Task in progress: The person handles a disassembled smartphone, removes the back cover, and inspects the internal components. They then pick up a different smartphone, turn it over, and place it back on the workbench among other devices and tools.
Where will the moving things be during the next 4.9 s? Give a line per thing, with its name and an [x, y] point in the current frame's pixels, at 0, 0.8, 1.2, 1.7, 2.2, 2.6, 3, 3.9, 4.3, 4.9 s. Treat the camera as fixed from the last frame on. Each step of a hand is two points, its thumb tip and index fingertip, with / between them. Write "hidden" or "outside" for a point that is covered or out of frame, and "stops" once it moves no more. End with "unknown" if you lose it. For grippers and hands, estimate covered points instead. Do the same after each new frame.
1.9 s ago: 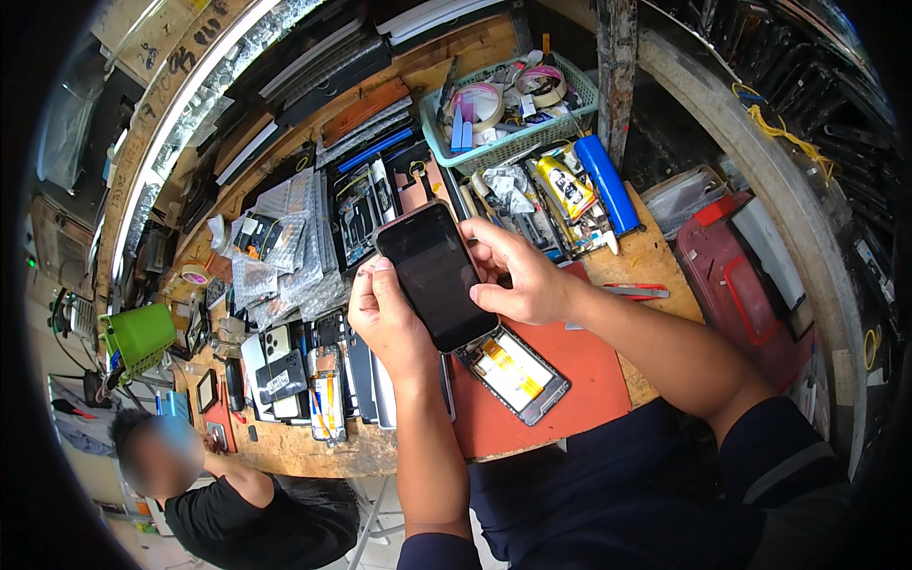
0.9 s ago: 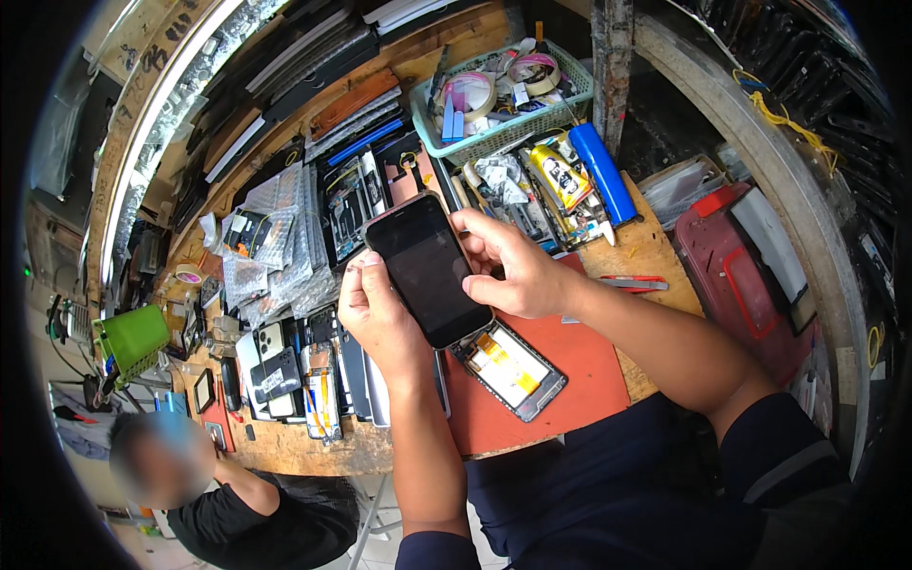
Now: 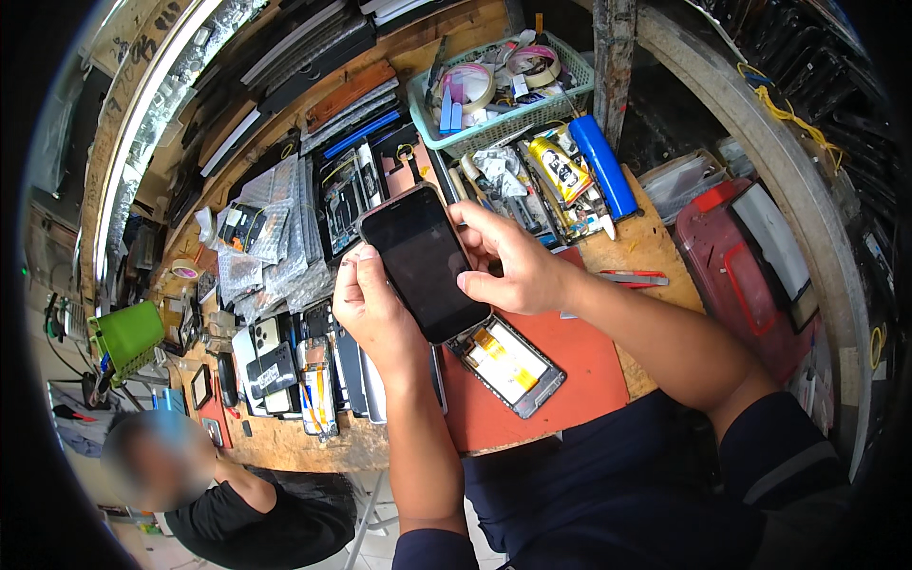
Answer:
right hand: [457, 287]/[435, 233] [459, 287]/[436, 232] [457, 287]/[434, 231] [455, 289]/[434, 231] [442, 303]/[436, 209] [452, 303]/[429, 232] [445, 296]/[429, 237] [462, 291]/[432, 243] [462, 289]/[430, 234] [444, 312]/[425, 225]

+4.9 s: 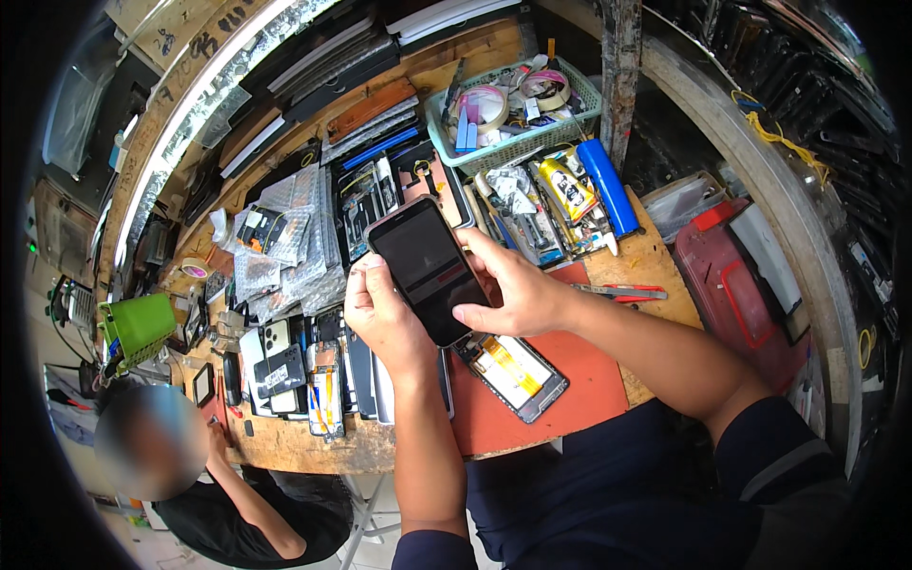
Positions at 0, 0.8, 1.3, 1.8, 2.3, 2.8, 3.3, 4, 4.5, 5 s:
right hand: [456, 320]/[441, 238] [468, 284]/[462, 268] [468, 290]/[461, 268] [470, 291]/[460, 269] [472, 292]/[457, 267] [470, 309]/[444, 251] [475, 297]/[453, 263] [462, 270]/[446, 262] [467, 290]/[450, 264] [459, 280]/[448, 263]

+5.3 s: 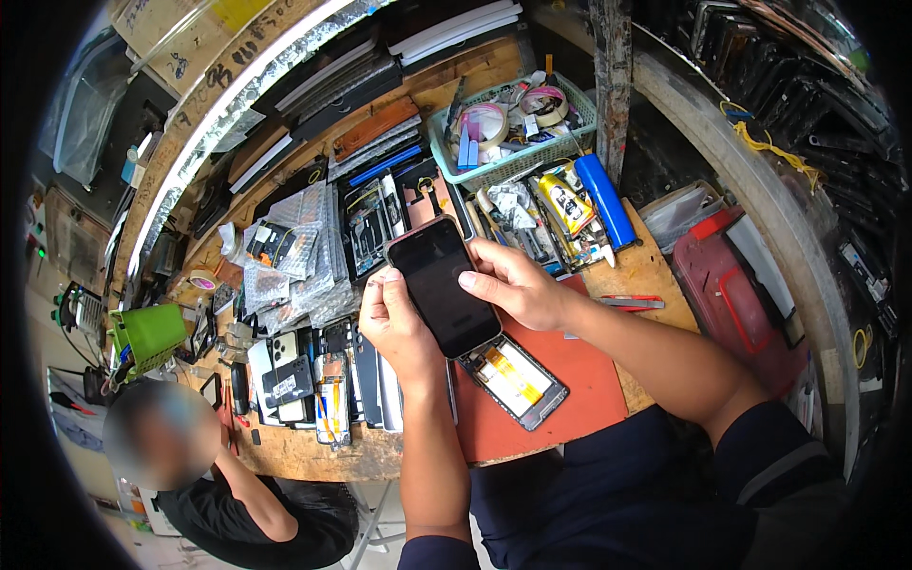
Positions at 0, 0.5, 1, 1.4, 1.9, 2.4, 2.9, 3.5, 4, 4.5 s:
right hand: [460, 282]/[450, 274] [470, 281]/[465, 284] [472, 290]/[464, 285] [472, 294]/[466, 284] [465, 292]/[468, 285] [462, 290]/[469, 286] [463, 293]/[469, 288] [470, 294]/[464, 284] [465, 292]/[462, 282] [464, 282]/[458, 279]

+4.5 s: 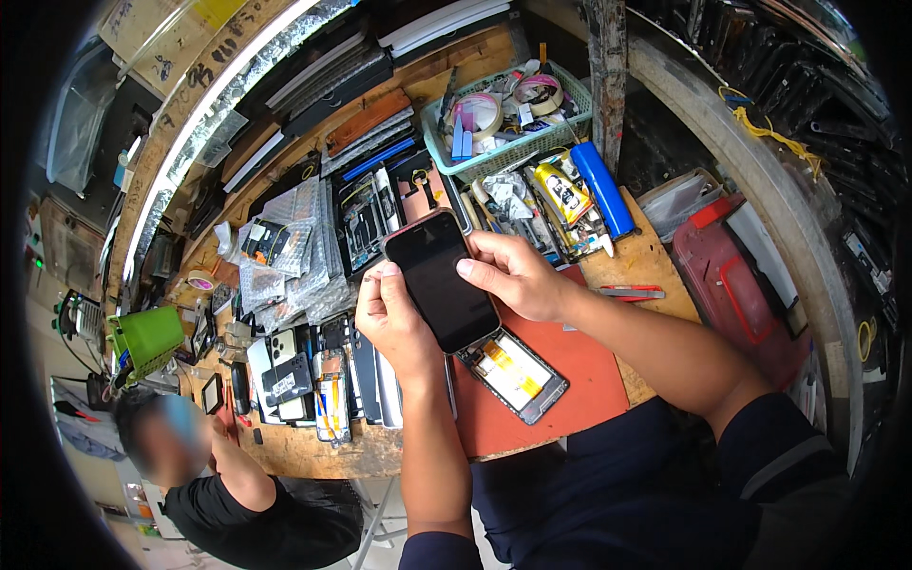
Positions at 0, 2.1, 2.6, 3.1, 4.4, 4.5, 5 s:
black smartphone in a case: [442, 281] [520, 173] [519, 184] stops
dark gray phone back cover: hidden [424, 352] [424, 352] [424, 352] [410, 383] [380, 390] [380, 379]
white rectangular tray: hidden [412, 358] [412, 358] [412, 358] [400, 389] [372, 397] [373, 383]
right hand: [460, 275]/[453, 272] [547, 166]/[546, 150] [558, 142]/[558, 111] [579, 322]/[585, 311] [574, 338]/[569, 313] [531, 384]/[535, 332] [556, 410]/[554, 340]

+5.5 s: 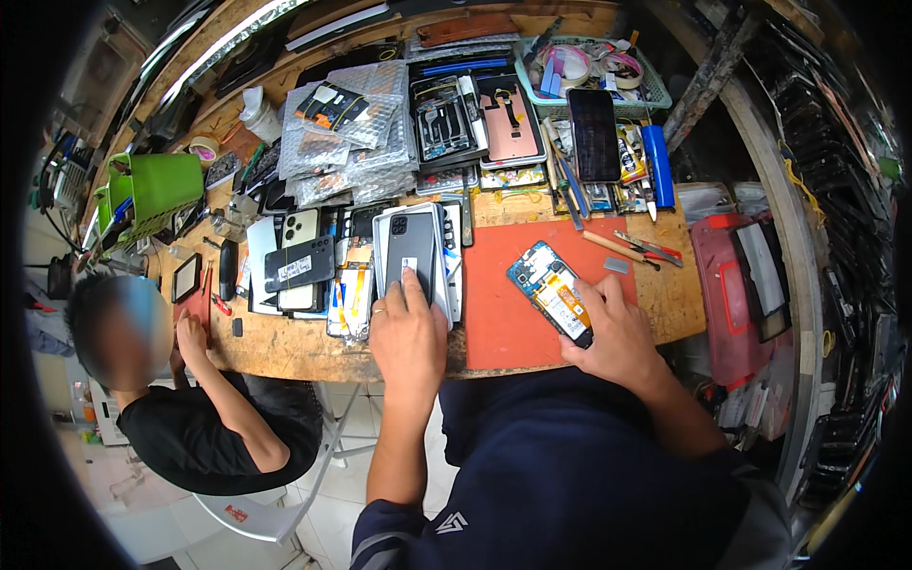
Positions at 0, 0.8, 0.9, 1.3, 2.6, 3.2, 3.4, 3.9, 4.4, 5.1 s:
disassembled smartphone with exposed battery: [554, 294] [550, 305] [550, 305] [550, 305] [566, 314] stops
dark gray phone back cover: [410, 256] [437, 252] [476, 228] [513, 207] stops
black motherboard cover plate: hidden hidden [413, 287] [416, 283] [604, 251] [524, 296] [523, 301] [526, 302] [522, 299] [529, 296]
left hand: [430, 307]/[403, 271] [399, 299]/[390, 279] [407, 291]/[384, 274] [421, 302]/[396, 261] [507, 344]/[528, 324] [499, 310]/[498, 302] [493, 322]/[485, 310] [507, 325]/[499, 311] [513, 338]/[522, 305] [520, 332]/[538, 299]
right hand: [568, 341]/[581, 283] [466, 273]/[467, 255] [507, 233]/[503, 220] [549, 208]/[551, 185] [619, 231]/[613, 232] [525, 280]/[525, 272] [522, 285]/[524, 277] [534, 287]/[534, 269] [535, 288]/[539, 273] [571, 300]/[556, 291]

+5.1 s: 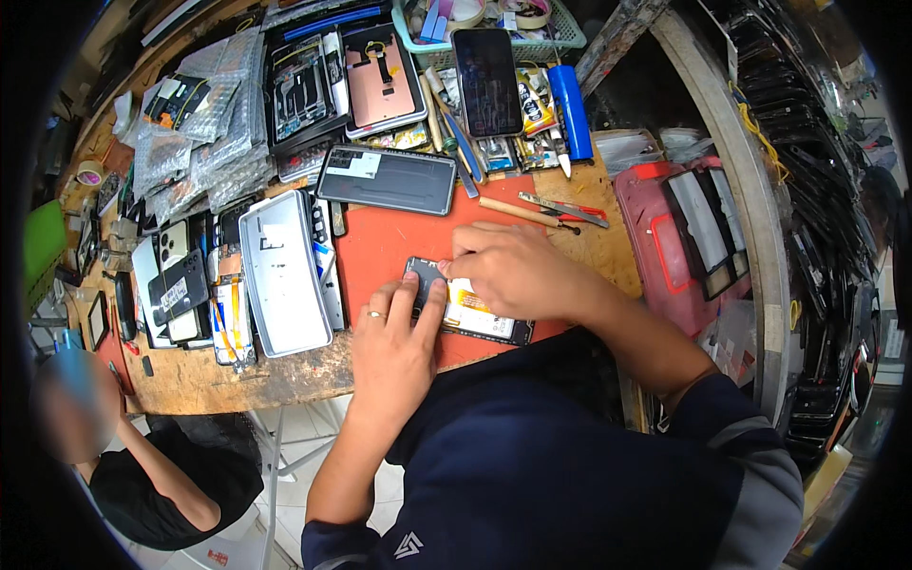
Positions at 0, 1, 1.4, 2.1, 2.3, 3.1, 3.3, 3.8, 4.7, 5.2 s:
left hand: [421, 325]/[434, 284] [416, 322]/[428, 282] [398, 355]/[408, 318] [285, 308]/[276, 300] [288, 265]/[281, 266] [402, 264]/[391, 236] [400, 260]/[389, 229] [398, 256]/[384, 231] [378, 288]/[369, 274] [262, 302]/[255, 296]
right hand: [476, 279]/[456, 270] [494, 282]/[465, 259] [451, 298]/[430, 273] [341, 243]/[325, 225] [314, 252]/[290, 235] [412, 241]/[402, 222] [405, 244]/[398, 224] [398, 248]/[409, 236] [418, 245]/[401, 229] [431, 248]/[408, 229]

